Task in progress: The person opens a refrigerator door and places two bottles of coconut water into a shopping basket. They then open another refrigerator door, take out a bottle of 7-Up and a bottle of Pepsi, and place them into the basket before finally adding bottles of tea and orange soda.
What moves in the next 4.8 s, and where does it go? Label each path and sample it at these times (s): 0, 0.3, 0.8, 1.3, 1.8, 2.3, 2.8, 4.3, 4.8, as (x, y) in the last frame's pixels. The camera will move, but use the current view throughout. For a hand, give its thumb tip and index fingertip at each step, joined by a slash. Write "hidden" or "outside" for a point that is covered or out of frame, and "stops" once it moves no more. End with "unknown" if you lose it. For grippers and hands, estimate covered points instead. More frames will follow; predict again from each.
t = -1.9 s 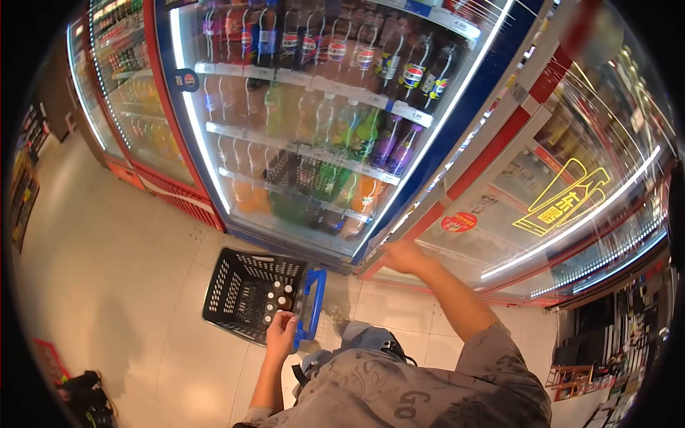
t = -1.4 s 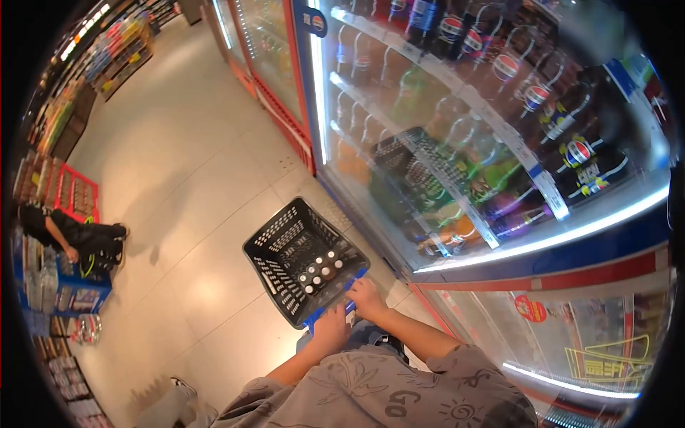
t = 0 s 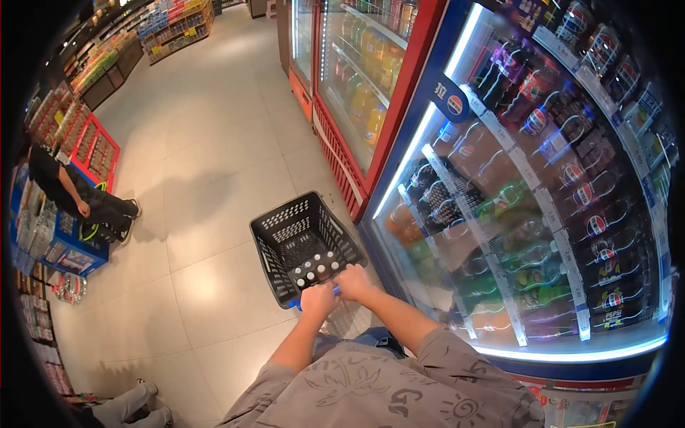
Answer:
black wheeled shopping basket with blue handle: (305, 248) (298, 230) (284, 198) (274, 172) (271, 163) (276, 160) stops
blue-framed glass refrigerator door: (524, 203) (524, 203) (524, 203) (524, 203) (553, 223) (578, 239) (579, 242) (531, 292) outside
left hand: (335, 296)/(328, 293) (316, 262)/(310, 260) (290, 210)/(283, 211) (272, 173)/(267, 171) (278, 152)/(276, 144) (289, 134)/(292, 131) (287, 146)/(289, 149) (251, 192)/(258, 193) (263, 190)/(273, 195)
right hand: (341, 290)/(340, 286) (324, 255)/(322, 253) (296, 208)/(294, 203) (302, 170)/(308, 156) (397, 81)/(404, 76) (408, 72)/(418, 82) (408, 74)/(419, 83) (239, 175)/(255, 179) (277, 168)/(290, 171)

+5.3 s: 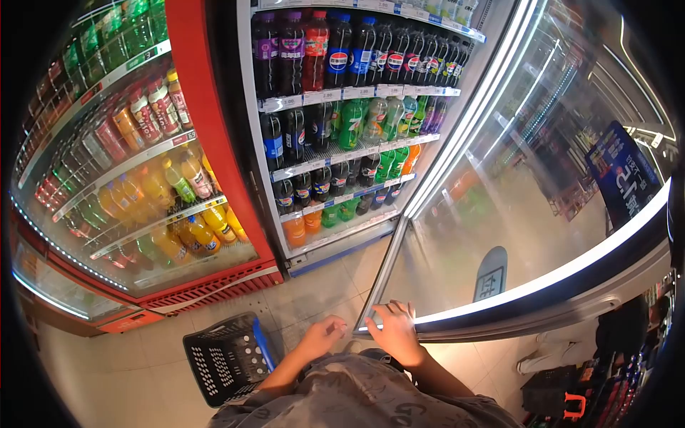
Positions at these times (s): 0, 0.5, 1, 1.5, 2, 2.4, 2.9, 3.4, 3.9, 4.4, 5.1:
blue-framed glass refrigerator door: (530, 193) (533, 211) (527, 227) (527, 218) stops
green 7-Up bottle: (351, 124) (351, 124) (351, 124) (351, 124) (351, 124) (351, 124) (351, 124) (351, 124) (375, 134) (386, 178) (348, 199)
left hand: (343, 330)/(343, 327) (370, 329)/(370, 328) (407, 321)/(406, 323) (403, 287)/(405, 290) (390, 215)/(391, 220) (368, 204)/(371, 210) (366, 193)/(368, 198) (359, 217)/(361, 220) (350, 213)/(354, 215) (379, 167)/(392, 175) (343, 190)/(360, 185)
right hand: (368, 321)/(374, 308) (421, 323)/(425, 315) (477, 314)/(477, 309) (451, 251)/(448, 247) (427, 168)/(425, 165) (395, 141)/(393, 137) (396, 134)/(394, 130) (349, 118)/(361, 95) (378, 135)/(387, 117) (398, 133)/(372, 138) (359, 152)/(346, 160)

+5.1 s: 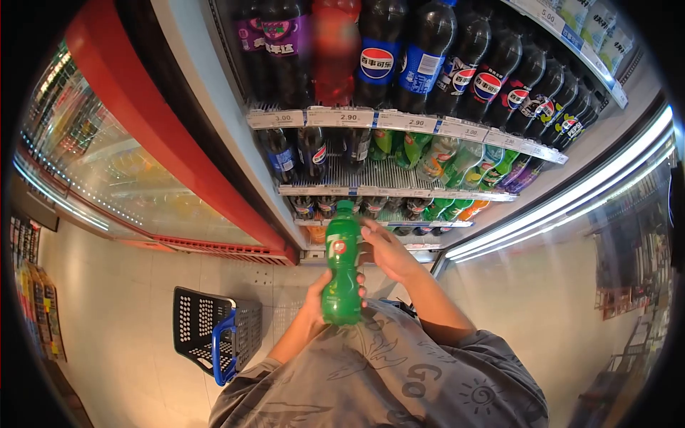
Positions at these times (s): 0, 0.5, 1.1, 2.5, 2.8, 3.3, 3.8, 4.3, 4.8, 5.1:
green 7-Up bottle: (342, 264) (290, 285) (287, 298) (322, 283) (309, 302) (226, 353) (204, 347) (225, 349) (252, 365) (247, 363)
black-capped Pepsi bottle: (358, 147) (358, 147) (350, 151) (400, 262) (369, 274) (314, 303) (222, 301) (224, 312) (234, 321) (246, 319)
left hand: (322, 269)/(356, 264) (273, 286)/(300, 277) (263, 312)/(296, 292) (301, 288)/(345, 279) (286, 311)/(319, 299) (210, 359)/(229, 346) (184, 347)/(202, 343) (202, 351)/(220, 345) (232, 368)/(248, 361) (228, 365)/(242, 357)
right hand: (366, 227)/(349, 223) (412, 218)/(407, 208) (341, 134)/(364, 114) (436, 224)/(398, 212) (358, 269)/(346, 250) (287, 301)/(288, 292) (207, 319)/(200, 309) (207, 331)/(200, 321) (215, 332)/(208, 325) (232, 326)/(230, 324)

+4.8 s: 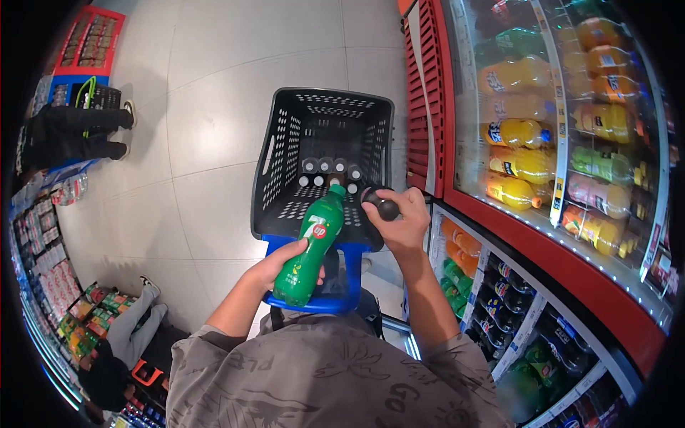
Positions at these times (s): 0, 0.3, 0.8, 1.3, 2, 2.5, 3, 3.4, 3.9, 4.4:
green 7-Up bottle: (310, 245) (301, 210) (319, 192) (327, 188) (322, 150) (338, 153) stops
black-capped Pepsi bottle: (378, 203) (355, 166) (352, 159) (353, 157) (355, 157) (355, 157) (355, 157) (355, 157) hidden hidden
left hand: (302, 237)/(323, 255) (293, 195)/(313, 214) (319, 179)/(324, 187) (331, 184)/(320, 185) (319, 166)/(311, 152) (313, 184)/(310, 178) (327, 181)/(324, 175) (359, 206)/(355, 199) (450, 319)/(448, 315) (455, 379)/(450, 379)
right hand: (369, 207)/(381, 196) (349, 164)/(353, 159) (346, 158)/(346, 152) (353, 159)/(357, 155) (320, 148)/(324, 141) (336, 154)/(339, 147) (327, 161)/(336, 156) (360, 202)/(357, 201) (464, 344)/(461, 332) (470, 411)/(474, 403)

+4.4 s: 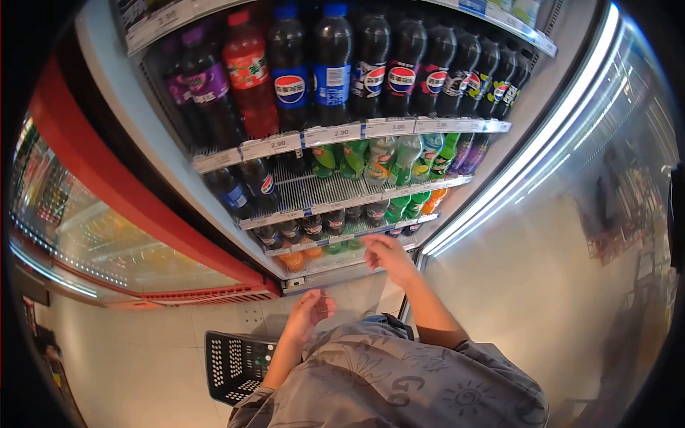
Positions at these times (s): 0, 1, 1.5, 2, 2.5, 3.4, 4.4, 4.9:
clear white-capped soda bottle with pale label: (379, 159) (381, 161) (363, 218) (331, 302) (306, 312) (287, 340) (297, 338) (285, 350)
clear soda bottle with green and orange label: (405, 157) (405, 157) (405, 157) (405, 157) (405, 157) (404, 160) (366, 289) (336, 304)
left hand: (316, 293)/(324, 295) (278, 308)/(283, 310) (305, 286)/(296, 276) (302, 289)/(350, 286) (275, 300)/(315, 289) (257, 333)/(291, 316) (267, 326)/(302, 313) (257, 345)/(290, 326)
right hand: (369, 244)/(360, 241) (376, 142)/(392, 141) (372, 217)/(379, 194) (333, 247)/(318, 244) (377, 232)/(370, 229) (403, 136)/(423, 130) (393, 231)/(375, 234) (317, 288)/(321, 276)

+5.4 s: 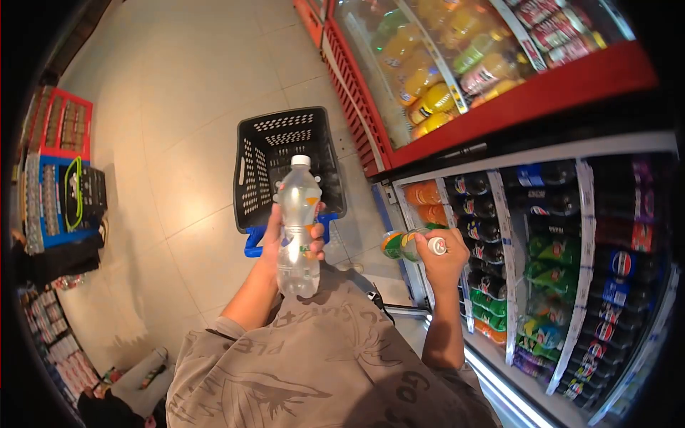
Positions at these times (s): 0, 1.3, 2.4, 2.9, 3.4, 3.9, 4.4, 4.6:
black wheeled shopping basket with blue handle: (287, 171) (287, 171) (287, 171) (287, 171) (287, 171) (285, 166) (287, 158) (286, 146)
clear white-capped soda bottle with pale label: (299, 227) (251, 177) (263, 162) (277, 169) (283, 164) (283, 164) (283, 164) hidden
clear soda bottle with green and orange label: (410, 245) (279, 165) (269, 168) (269, 168) (269, 168) (269, 168) (269, 168) hidden
left hand: (271, 202)/(321, 206) (238, 172)/(262, 176) (262, 176)/(259, 170) (265, 175)/(265, 170) (272, 183)/(273, 179) (307, 247)/(296, 239) (316, 227)/(293, 221) (314, 205)/(291, 202)
right hand: (417, 238)/(430, 238) (282, 169)/(282, 163) (260, 164)/(260, 161) (269, 174)/(269, 172) (286, 182)/(285, 179) (302, 238)/(298, 225) (348, 237)/(351, 219) (393, 240)/(399, 224)

